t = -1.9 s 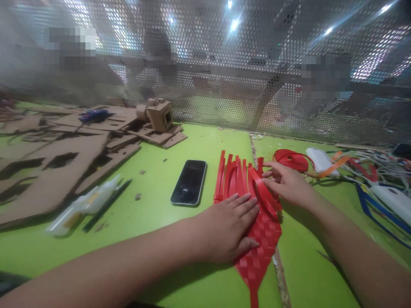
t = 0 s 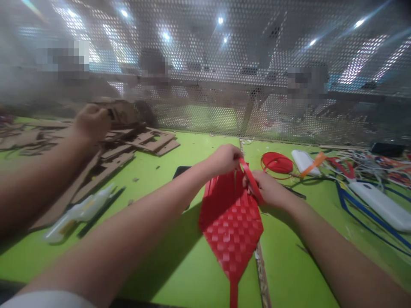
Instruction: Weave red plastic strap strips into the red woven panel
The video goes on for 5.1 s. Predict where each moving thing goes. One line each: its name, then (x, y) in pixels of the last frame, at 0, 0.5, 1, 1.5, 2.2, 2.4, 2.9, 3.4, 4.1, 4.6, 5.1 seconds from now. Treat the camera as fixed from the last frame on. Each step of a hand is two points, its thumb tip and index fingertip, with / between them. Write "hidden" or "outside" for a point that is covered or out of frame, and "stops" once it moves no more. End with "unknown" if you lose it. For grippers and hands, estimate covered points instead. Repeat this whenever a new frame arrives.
long red plastic strap: (250, 179) (248, 177) (251, 176) (242, 180) (245, 178) (246, 174) (245, 178) (245, 177) (245, 177) (248, 176) (240, 167)
left hand: (234, 164)/(243, 164) (234, 159)/(237, 158) (240, 159)/(239, 162) (226, 165)/(228, 166) (231, 157)/(230, 163) (234, 155)/(230, 165) (243, 158)/(231, 166) (242, 155)/(233, 166) (241, 155)/(238, 167) (240, 151)/(230, 170) (240, 152)/(231, 170)
right hand: (249, 190)/(244, 190) (247, 185)/(243, 189) (249, 190)/(245, 190) (247, 186)/(243, 190) (246, 187)/(242, 192) (247, 188)/(242, 191) (244, 186)/(241, 192) (245, 187)/(242, 192) (243, 186)/(238, 189) (240, 190)/(237, 191) (248, 172)/(246, 176)

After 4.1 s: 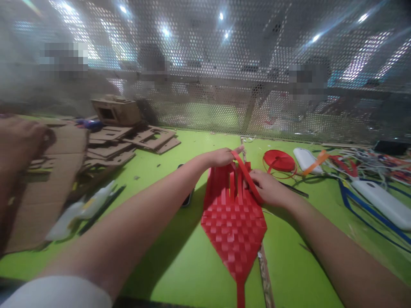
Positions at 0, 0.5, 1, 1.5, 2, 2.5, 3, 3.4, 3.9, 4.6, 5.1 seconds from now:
red woven panel: (234, 219) (237, 221) (237, 221) (240, 224) (240, 224) (242, 228) (243, 224) (243, 227) (251, 224) (242, 218) (240, 215)
long red plastic strap: (247, 175) (250, 175) (243, 165) (245, 162) (247, 161) (245, 172) (243, 175) (243, 176) (242, 174) (237, 171) (239, 168)
left hand: (243, 153)/(240, 165) (243, 149)/(232, 168) (242, 150)/(233, 168) (240, 158)/(228, 169) (232, 160)/(231, 168) (230, 179)/(227, 185) (229, 190)/(225, 193) (228, 193)/(224, 195) (245, 227)/(239, 223) (250, 284)/(241, 221) (263, 244)/(250, 203)
right hand: (245, 185)/(240, 188) (242, 189)/(239, 189) (251, 170)/(249, 174) (235, 195)/(233, 183) (236, 190)/(238, 190) (237, 192)/(238, 193) (260, 194)/(256, 187) (257, 195)/(255, 195) (255, 201)/(257, 199) (257, 199)/(249, 191) (258, 200)/(251, 192)

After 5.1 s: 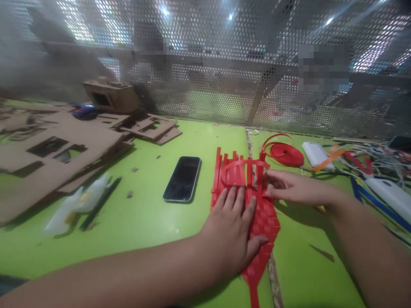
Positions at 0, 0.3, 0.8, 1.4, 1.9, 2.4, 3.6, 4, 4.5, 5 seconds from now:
long red plastic strap: (245, 163) (244, 176) (242, 164) (241, 174) (242, 177) (243, 178) (244, 183) (245, 183) (245, 191) (243, 174)
left hand: (271, 244)/(256, 200) (270, 241)/(254, 201) (229, 220)/(228, 218) (210, 211)/(216, 201) (209, 205)/(218, 199) (232, 206)/(222, 209) (248, 217)/(235, 192) (248, 219)/(237, 192) (248, 218)/(233, 205) (247, 219)/(234, 203)
right hand: (266, 197)/(257, 188) (271, 197)/(267, 194) (267, 198)/(263, 195) (267, 200)/(263, 199) (268, 202)/(263, 203) (267, 202)/(262, 201) (266, 204)/(262, 203) (268, 203)/(260, 202) (269, 204)/(265, 199) (268, 202)/(269, 198)

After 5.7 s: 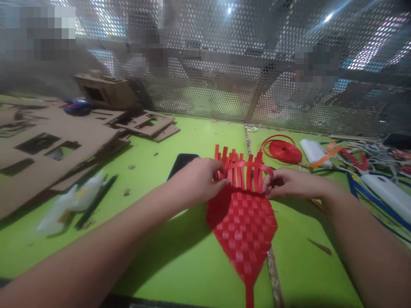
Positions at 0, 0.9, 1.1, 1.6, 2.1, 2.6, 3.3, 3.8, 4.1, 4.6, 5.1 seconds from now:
long red plastic strap: (245, 164) (247, 166) (247, 164) (246, 161) (249, 170) (244, 177) (244, 177) (243, 178) (241, 176) (241, 164) (242, 168)
left hand: (228, 180)/(225, 180) (233, 174)/(233, 174) (232, 173)/(229, 176) (226, 172)/(223, 179) (237, 176)/(228, 169) (276, 252)/(263, 203) (277, 252)/(262, 205) (282, 261)/(266, 211) (269, 249)/(262, 207) (222, 190)/(213, 198) (227, 181)/(219, 189)

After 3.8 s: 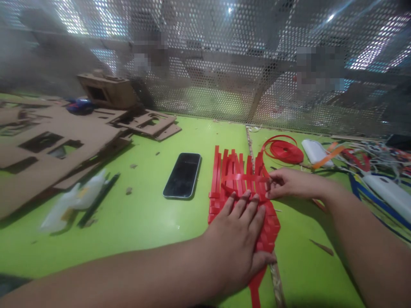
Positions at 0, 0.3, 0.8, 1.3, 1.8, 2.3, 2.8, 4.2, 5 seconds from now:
long red plastic strap: (245, 178) (243, 176) (243, 164) (244, 168) (243, 164) (244, 169) (243, 176) (245, 182) (246, 186)
left hand: (284, 261)/(268, 210) (271, 249)/(264, 207) (224, 189)/(215, 198) (229, 181)/(220, 188) (229, 176)/(225, 183) (233, 178)/(227, 185) (230, 186)/(231, 188) (231, 193)/(235, 194) (232, 195)/(236, 194)
right hand: (265, 197)/(271, 195) (264, 198)/(266, 194) (264, 198)/(261, 196) (264, 198)/(261, 196) (264, 198)/(263, 196) (264, 198)/(262, 197) (267, 197)/(262, 195) (265, 198)/(263, 196) (264, 199)/(265, 195)

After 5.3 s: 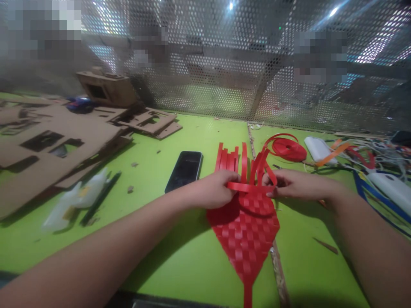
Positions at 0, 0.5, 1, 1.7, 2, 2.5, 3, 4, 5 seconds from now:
long red plastic strap: (249, 188) (250, 192) (247, 187) (244, 176) stops
left hand: (236, 196)/(240, 197) (235, 193)/(240, 197) (234, 191)/(230, 199) (230, 188)/(217, 190) (229, 186)/(217, 189) (234, 188)/(222, 189) (230, 188)/(219, 192) (226, 189)/(220, 190) (225, 191)/(220, 191)
right hand: (267, 197)/(267, 194) (267, 198)/(266, 194) (267, 197)/(264, 194) (266, 197)/(268, 194) (267, 197)/(267, 194) (268, 197)/(268, 195) (268, 197)/(268, 195) (286, 187)/(283, 186) (312, 172)/(310, 170)

